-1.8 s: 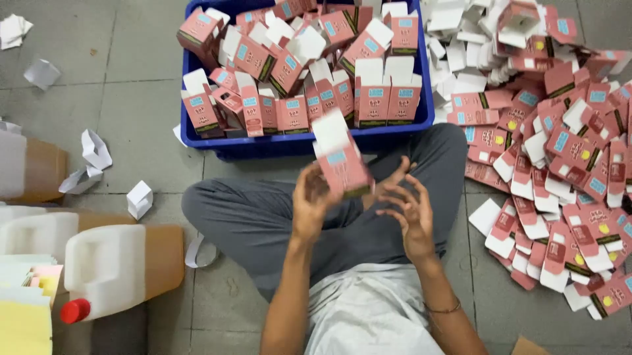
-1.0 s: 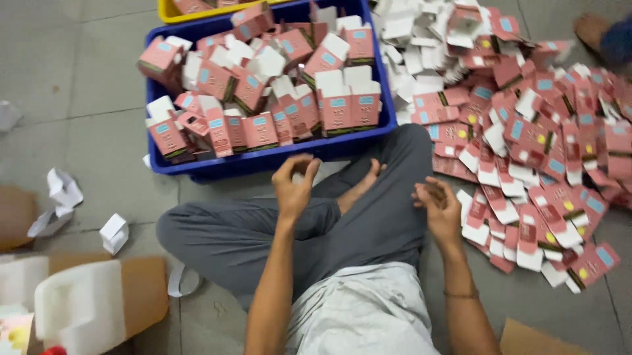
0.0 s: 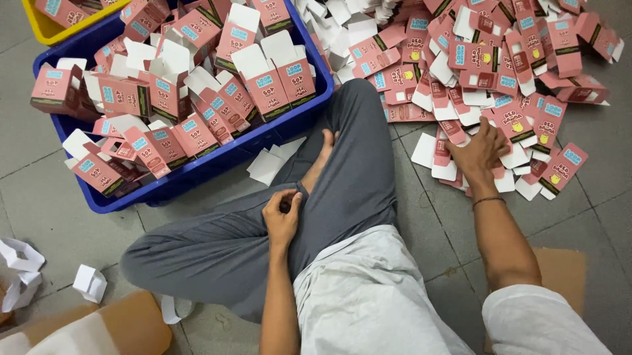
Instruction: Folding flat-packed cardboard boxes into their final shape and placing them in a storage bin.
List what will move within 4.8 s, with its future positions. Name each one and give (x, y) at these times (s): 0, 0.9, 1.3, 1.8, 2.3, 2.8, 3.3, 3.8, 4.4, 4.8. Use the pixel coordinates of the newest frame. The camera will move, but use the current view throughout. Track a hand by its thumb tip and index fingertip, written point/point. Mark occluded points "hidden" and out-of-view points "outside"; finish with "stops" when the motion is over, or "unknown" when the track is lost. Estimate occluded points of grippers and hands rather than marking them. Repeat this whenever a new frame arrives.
pink cardboard box: (464, 132) (455, 137) (431, 144) (315, 203) (277, 197) (278, 196) (298, 219) (295, 239) (305, 247) (299, 251)
left hand: (299, 195)/(296, 193) (304, 196)/(299, 193) (317, 201)/(311, 194) (332, 246)/(307, 167) (316, 222)/(248, 173) (309, 202)/(257, 194) (287, 241)/(272, 220) (281, 253)/(276, 231) (279, 239)/(258, 224) (283, 240)/(274, 233)
right hand: (444, 140)/(480, 119) (441, 159)/(454, 153) (428, 163)/(438, 150) (340, 223)/(337, 216) (314, 214)/(326, 176) (285, 232)/(300, 193) (313, 218)/(307, 179) (309, 236)/(300, 206) (318, 226)/(322, 201) (307, 234)/(302, 206)

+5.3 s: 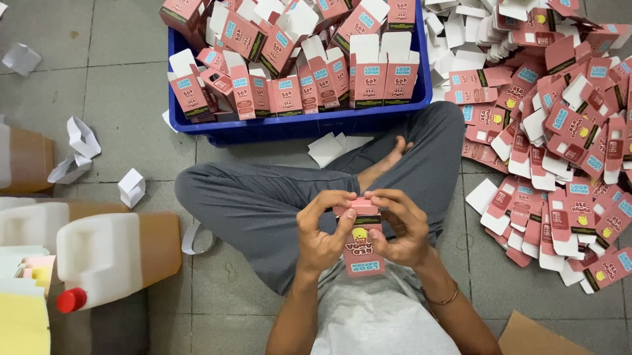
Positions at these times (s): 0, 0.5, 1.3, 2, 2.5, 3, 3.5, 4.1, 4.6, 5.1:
pink cardboard box: (361, 239) (365, 243) (366, 245) (371, 244) (377, 221) (375, 191) (423, 170) (408, 172) stops
left hand: (354, 208)/(352, 206) (364, 218)/(360, 208) (367, 213)/(364, 212) (360, 211)/(360, 190) (362, 238)/(364, 208) (362, 211)/(356, 177) (326, 156)/(319, 143) (328, 156)/(324, 142) (318, 153)/(318, 139) (323, 161)/(320, 153)
right hand: (367, 231)/(372, 198) (373, 227)/(378, 201) (378, 222)/(382, 212) (382, 206)/(385, 194) (385, 190)/(375, 173) (367, 216)/(380, 187) (412, 187)/(428, 174) (397, 191)/(414, 171) stops

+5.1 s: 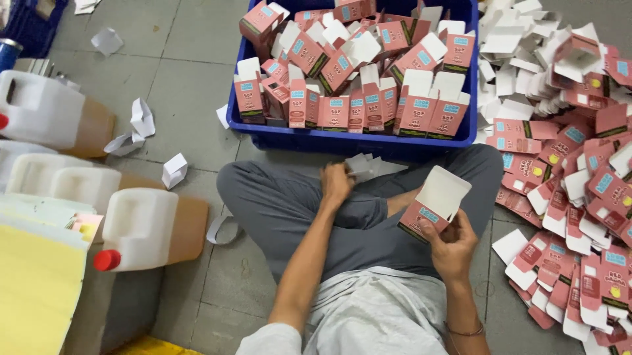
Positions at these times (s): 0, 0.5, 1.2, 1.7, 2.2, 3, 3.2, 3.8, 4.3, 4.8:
pink cardboard box: (433, 206) (426, 209) (413, 212) (397, 214) (384, 228) (391, 237) (396, 241) (400, 244) (399, 242) (396, 238)
white cardboard insert: (355, 171) (336, 208) (346, 211) (339, 218) (366, 220) (395, 237) (408, 247) (406, 250) (409, 249) (406, 242)
left hand: (351, 181)/(350, 174) (343, 220)/(331, 220) (325, 230)/(337, 224) (338, 241)/(316, 186) (374, 243)/(367, 199) (403, 256)/(401, 213) (413, 261)/(412, 221) (410, 261)/(408, 233) (411, 262)/(414, 231) (412, 264)/(406, 240)
right hand: (419, 222)/(440, 206) (410, 227)/(431, 210) (398, 231)/(419, 210) (380, 236)/(404, 208) (370, 253)/(388, 223) (380, 262)/(400, 228) stops

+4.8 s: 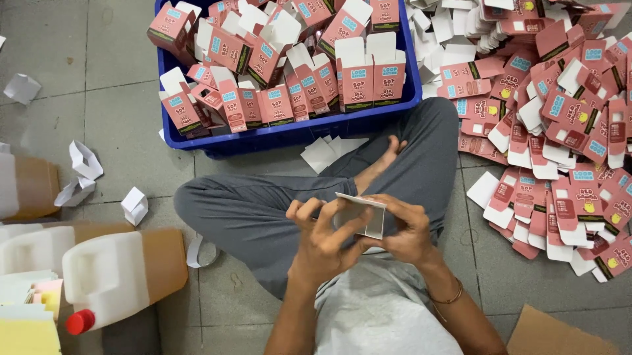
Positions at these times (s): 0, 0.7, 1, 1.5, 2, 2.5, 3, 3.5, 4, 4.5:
pink cardboard box: (361, 217) (361, 205) (362, 198) outside hidden hidden hidden hidden hidden hidden
pink cardboard box: (578, 202) (578, 202) (578, 202) (578, 202) (578, 202) (578, 202) (570, 198) (557, 196) (495, 197) (363, 218)
left hand: (378, 241)/(369, 217) (370, 234)/(366, 213) (358, 233)/(333, 181) (320, 27)/(294, 18) (342, 147)/(339, 141) (350, 187)/(347, 181) (352, 186)/(347, 181) (352, 186)/(348, 181) (376, 207)/(365, 180) (373, 226)/(376, 190)
right hand: (356, 242)/(368, 201) (354, 236)/(367, 191) (363, 217)/(388, 166) (403, 191)/(418, 162) (449, 182)/(457, 166) (505, 187)/(570, 180) (509, 201)/(559, 195) (500, 195)/(562, 194) (465, 204)/(501, 174) (374, 204)/(358, 184)

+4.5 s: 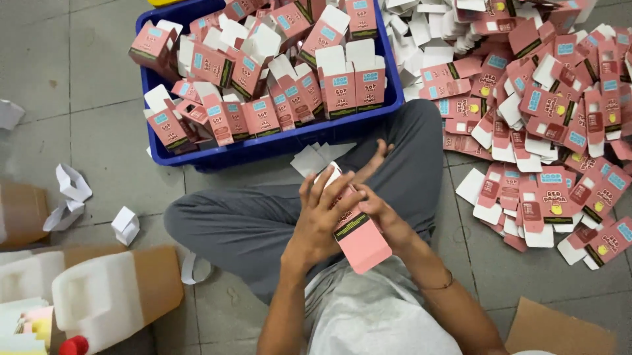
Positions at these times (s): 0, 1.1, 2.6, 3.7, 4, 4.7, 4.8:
pink cardboard box: (351, 222) (326, 222) (319, 240) (328, 234) (331, 236) (349, 229) (346, 228)
left hand: (365, 227)/(365, 191) (344, 237)/(337, 183) (334, 216)/(330, 208) (341, 216)/(340, 210) (343, 216)/(340, 210) (346, 253)/(345, 209) (350, 236)/(353, 208)
right hand: (364, 205)/(349, 185) (352, 231)/(359, 201) (347, 234)/(357, 201) (351, 231)/(362, 208) (350, 228)/(363, 207) (361, 202)/(353, 185) (355, 205)/(343, 192)

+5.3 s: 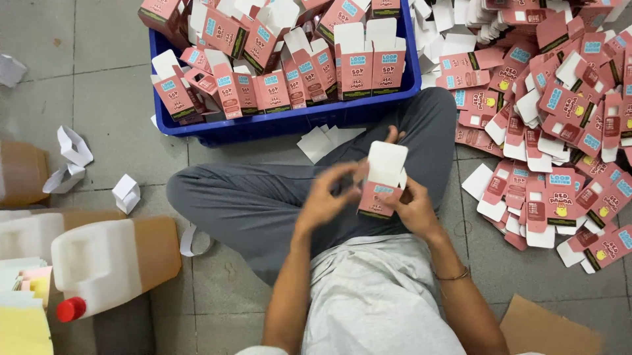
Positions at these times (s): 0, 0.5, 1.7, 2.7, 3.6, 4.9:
pink cardboard box: (382, 183) (390, 179) (360, 191) (357, 195) (360, 195) hidden
white cardboard insert: hidden (322, 140) (329, 187) (363, 206) (370, 201) hidden
left hand: (365, 192)/(359, 167) (323, 158)/(313, 137) (340, 213)/(327, 165) (363, 217)/(364, 190) (372, 225)/(364, 202) outside
right hand: (376, 200)/(384, 190) (389, 188)/(395, 191) (354, 216)/(365, 192) (352, 222)/(360, 196) (354, 224)/(364, 192) (404, 182)/(411, 164)

